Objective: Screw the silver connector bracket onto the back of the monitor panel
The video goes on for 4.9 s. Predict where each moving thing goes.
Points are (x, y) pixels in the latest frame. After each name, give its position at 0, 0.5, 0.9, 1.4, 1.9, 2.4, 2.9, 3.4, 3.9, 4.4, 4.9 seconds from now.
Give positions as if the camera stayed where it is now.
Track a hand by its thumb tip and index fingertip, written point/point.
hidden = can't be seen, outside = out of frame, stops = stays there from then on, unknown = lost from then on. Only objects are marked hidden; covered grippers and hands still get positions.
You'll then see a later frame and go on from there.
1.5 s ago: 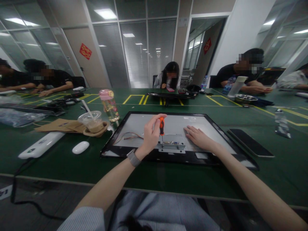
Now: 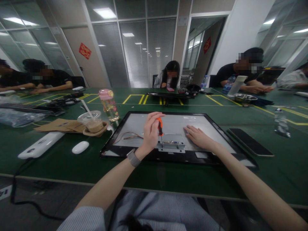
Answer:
left hand: (157, 118)/(165, 118) (164, 121)/(166, 120) (163, 120)/(166, 119) (161, 119)/(166, 116) (158, 119)/(166, 118) (161, 119)/(165, 119) (166, 121)/(167, 119) (164, 122)/(169, 119) stops

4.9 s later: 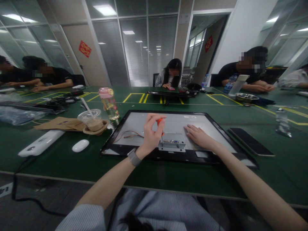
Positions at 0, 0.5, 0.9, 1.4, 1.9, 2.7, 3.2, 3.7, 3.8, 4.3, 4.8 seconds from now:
left hand: (163, 120)/(166, 119) (159, 118)/(165, 116) (163, 120)/(166, 119) (159, 118)/(165, 115) (165, 119)/(167, 118) (158, 117)/(164, 115) (160, 117)/(164, 115) (161, 117)/(164, 118) (157, 116)/(163, 117) (163, 118)/(163, 121) (159, 118)/(164, 117)

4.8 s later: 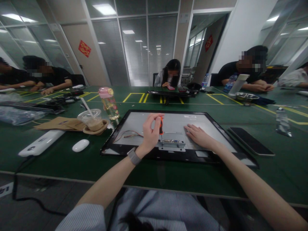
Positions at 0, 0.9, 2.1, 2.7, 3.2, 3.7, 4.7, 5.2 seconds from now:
left hand: (159, 117)/(164, 117) (160, 116)/(164, 119) (159, 117)/(165, 118) (163, 118)/(165, 118) (158, 115)/(164, 114) (165, 119)/(167, 117) (160, 118)/(167, 114) (166, 120)/(168, 118)

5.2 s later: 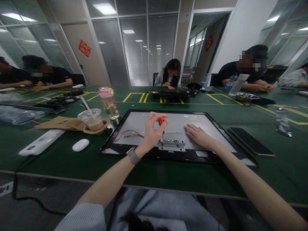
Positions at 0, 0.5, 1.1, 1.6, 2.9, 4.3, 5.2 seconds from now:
left hand: (166, 120)/(168, 118) (164, 119)/(169, 115) (162, 118)/(167, 113) (160, 118)/(168, 116) (166, 120)/(169, 117) (164, 119)/(166, 116) (163, 117)/(164, 118)

